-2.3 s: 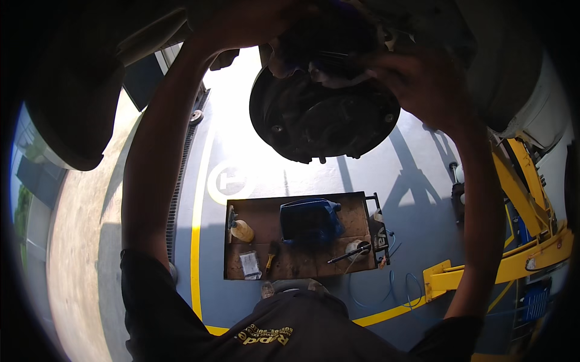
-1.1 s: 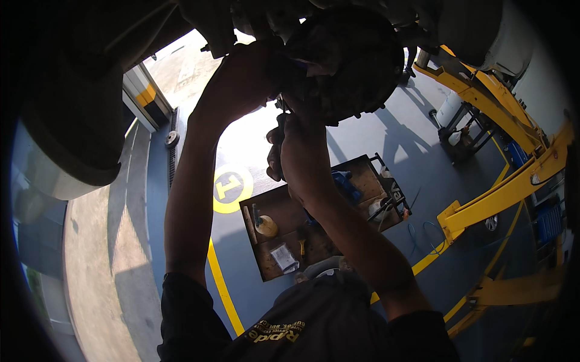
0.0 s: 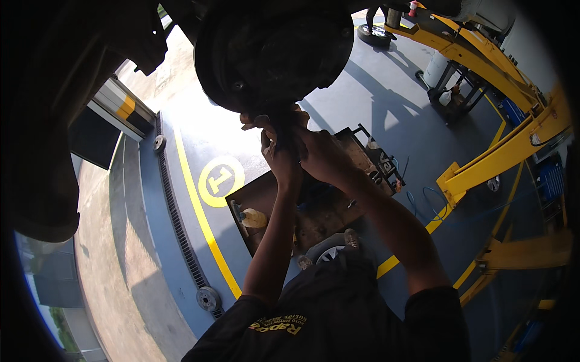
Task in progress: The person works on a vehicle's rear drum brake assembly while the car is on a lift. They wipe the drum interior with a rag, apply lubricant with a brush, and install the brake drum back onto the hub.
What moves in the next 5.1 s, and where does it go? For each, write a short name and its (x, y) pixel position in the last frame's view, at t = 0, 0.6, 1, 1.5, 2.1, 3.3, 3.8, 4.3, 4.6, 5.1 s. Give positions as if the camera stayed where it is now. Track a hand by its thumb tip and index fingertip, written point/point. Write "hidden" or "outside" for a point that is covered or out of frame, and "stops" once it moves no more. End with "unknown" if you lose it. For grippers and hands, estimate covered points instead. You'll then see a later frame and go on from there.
dirty grey-brown rag: (275, 122) (350, 23) (351, 20) outside (348, 29) (338, 10) (333, 16) (346, 48) (368, 79) (352, 13)
dark-handled screwdriver: hidden (378, 37) (375, 40) (392, 22) (364, 42) hidden hidden (380, 45) (387, 57) (372, 30)
left hand: (290, 128)/(285, 114) (359, 49)/(368, 40) (371, 46)/(378, 37) (354, 14)/(368, 4) (366, 42)/(379, 34) (374, 19)/(379, 14) (376, 26)/(381, 21) (367, 59)/(362, 57) (383, 91)/(378, 82) (366, 41)/(359, 35)
right hand: (301, 147)/(292, 126) (371, 35)/(358, 22) (373, 39)/(358, 24) (389, 21)/(370, 9) (366, 46)/(355, 31) (368, 24)/(358, 17) (372, 20)/(358, 12) (384, 49)/(371, 37) (406, 81)/(395, 56) (386, 50)/(374, 26)

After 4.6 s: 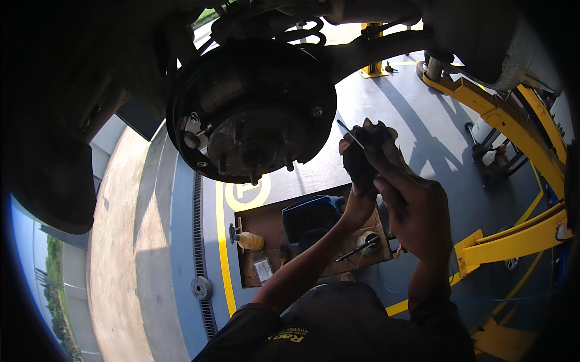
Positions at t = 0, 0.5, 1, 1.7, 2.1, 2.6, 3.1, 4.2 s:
dirty grey-brown rag: (367, 152) (360, 71) (373, 108) (310, 174) (191, 174) (307, 41) (208, 53) (251, 63)
dark-handled screwdriver: (364, 150) (357, 110) (331, 154) (306, 197) (203, 221) (281, 214) (374, 201) (396, 199)
left hand: (379, 171)/(380, 157) (368, 110)/(365, 100) (379, 125)/(373, 108) (304, 184)/(306, 176) (175, 183)/(174, 168) (300, 12)/(316, 8) (196, 30)/(209, 6) (253, 66)/(252, 43)
right hand: (382, 183)/(374, 151) (369, 138)/(360, 103) (353, 153)/(352, 131) (301, 190)/(301, 181) (190, 191)/(197, 183) (366, 52)/(367, 70) (373, 197)/(375, 175) (395, 216)/(396, 200)

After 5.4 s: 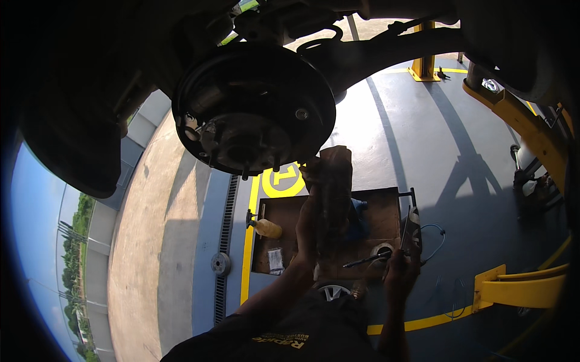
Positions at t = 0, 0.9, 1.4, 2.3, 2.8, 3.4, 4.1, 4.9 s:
dirty grey-brown rag: (330, 186) (310, 170) (331, 157) (198, 186) (179, 121) (180, 134) (206, 146) (206, 149)
dark-handled screwdriver: (401, 246) (300, 209) (325, 195) (319, 261) (215, 244) (193, 112) (193, 97) (205, 100)
left hand: (325, 185)/(324, 172) (309, 170)/(330, 171) (322, 153)/(358, 152) (189, 184)/(194, 171) (198, 145)/(188, 120) (191, 150)/(188, 131) (212, 163)/(208, 147) (210, 171)/(206, 153)
right hand: (399, 250)/(405, 235) (301, 203)/(312, 183) (314, 194)/(326, 178) (311, 275)/(324, 258) (207, 271)/(204, 295) (64, 93)/(99, 64) (48, 168)/(108, 86) (46, 158)/(119, 131)

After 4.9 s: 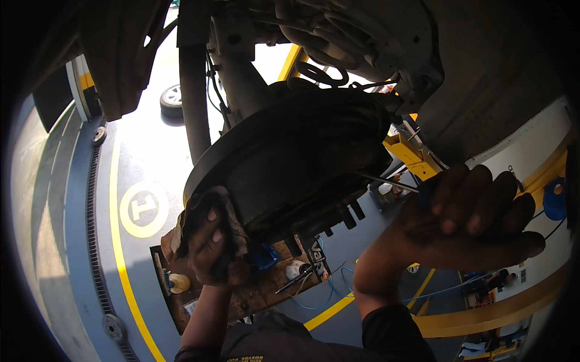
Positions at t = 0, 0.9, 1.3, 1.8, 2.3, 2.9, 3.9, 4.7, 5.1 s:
dirty grey-brown rag: (207, 222) (210, 222) (212, 221) (210, 224) (209, 222) (207, 225) (204, 220) (229, 200) (232, 255)
dark-handled screwdriver: (421, 192) (425, 191) (428, 182) (424, 197) (425, 196) (426, 188) (419, 195) (448, 232) (310, 294)
left hand: (234, 259)/(217, 230) (234, 267)/(216, 233) (233, 265)/(217, 237) (230, 264)/(217, 237) (229, 264)/(217, 233) (227, 268)/(215, 235) (228, 257)/(215, 216) (270, 242)/(256, 186) (239, 258)/(234, 238)
right hand: (535, 255)/(492, 239) (549, 228)/(502, 234) (548, 210)/(509, 209) (540, 241)/(496, 235) (539, 235)/(493, 239) (548, 203)/(504, 224) (534, 239)/(495, 246) (510, 290)/(486, 279) (294, 294)/(301, 289)

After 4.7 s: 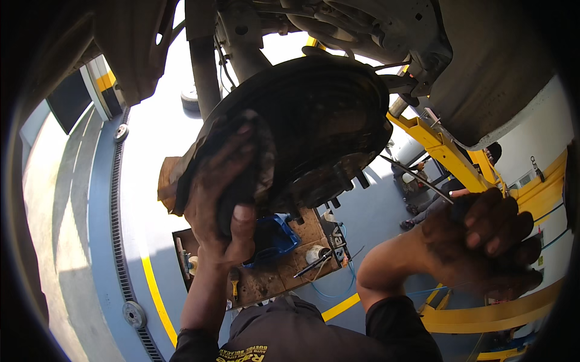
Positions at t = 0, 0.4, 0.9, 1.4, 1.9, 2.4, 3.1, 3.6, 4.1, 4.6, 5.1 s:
dirty grey-brown rag: (222, 163) (243, 231) (241, 295) hidden hidden hidden hidden hidden hidden hidden hidden
dark-handled screwdriver: (455, 204) (321, 274) (262, 283) hidden hidden hidden hidden hidden hidden hidden hidden
left hand: (259, 202)/(249, 151) (250, 235)/(245, 214) (228, 287)/(226, 284) (316, 293)/(318, 285) outside (476, 346)/(488, 341) (491, 290)/(501, 282) (478, 266)/(478, 263) (474, 251)/(472, 250) (459, 266)/(456, 268) (462, 233)/(459, 233)
right hand: (525, 276)/(497, 259) (306, 274)/(312, 269) (266, 278)/(270, 278) (325, 311)/(325, 311) outside (363, 361)/(359, 361) (406, 347)/(405, 347) (459, 299)/(458, 300) (466, 291)/(465, 291) (475, 259)/(474, 259) (470, 216)/(469, 216)

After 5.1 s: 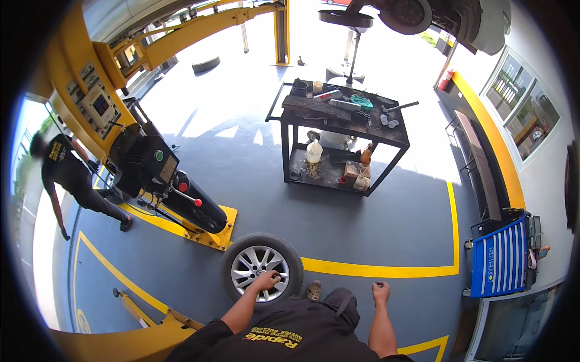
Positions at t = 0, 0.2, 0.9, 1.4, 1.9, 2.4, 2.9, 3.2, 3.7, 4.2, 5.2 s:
open can of dark grease: (299, 88) (299, 88) (301, 85) (299, 77) (240, 171) (191, 279) (136, 303) (125, 297) (64, 235) (57, 201) (64, 158)
left hand: (279, 278)/(278, 275) (270, 254)/(269, 254) (265, 242)/(264, 244) (292, 257)/(287, 262) (333, 307)/(325, 313) (326, 341)/(327, 343) outside (201, 356)/(203, 355) (83, 269)/(82, 264) (66, 213)/(57, 204) (68, 167)/(65, 157)
right hand: (374, 284)/(377, 282) (363, 231)/(368, 227) (297, 94)/(312, 84) (294, 84)/(309, 72) (242, 185)/(245, 145) (200, 290)/(182, 253) (145, 318)/(131, 280) (131, 308)/(122, 275) (67, 249)/(65, 215) (60, 212)/(58, 185) (62, 152)/(63, 151)

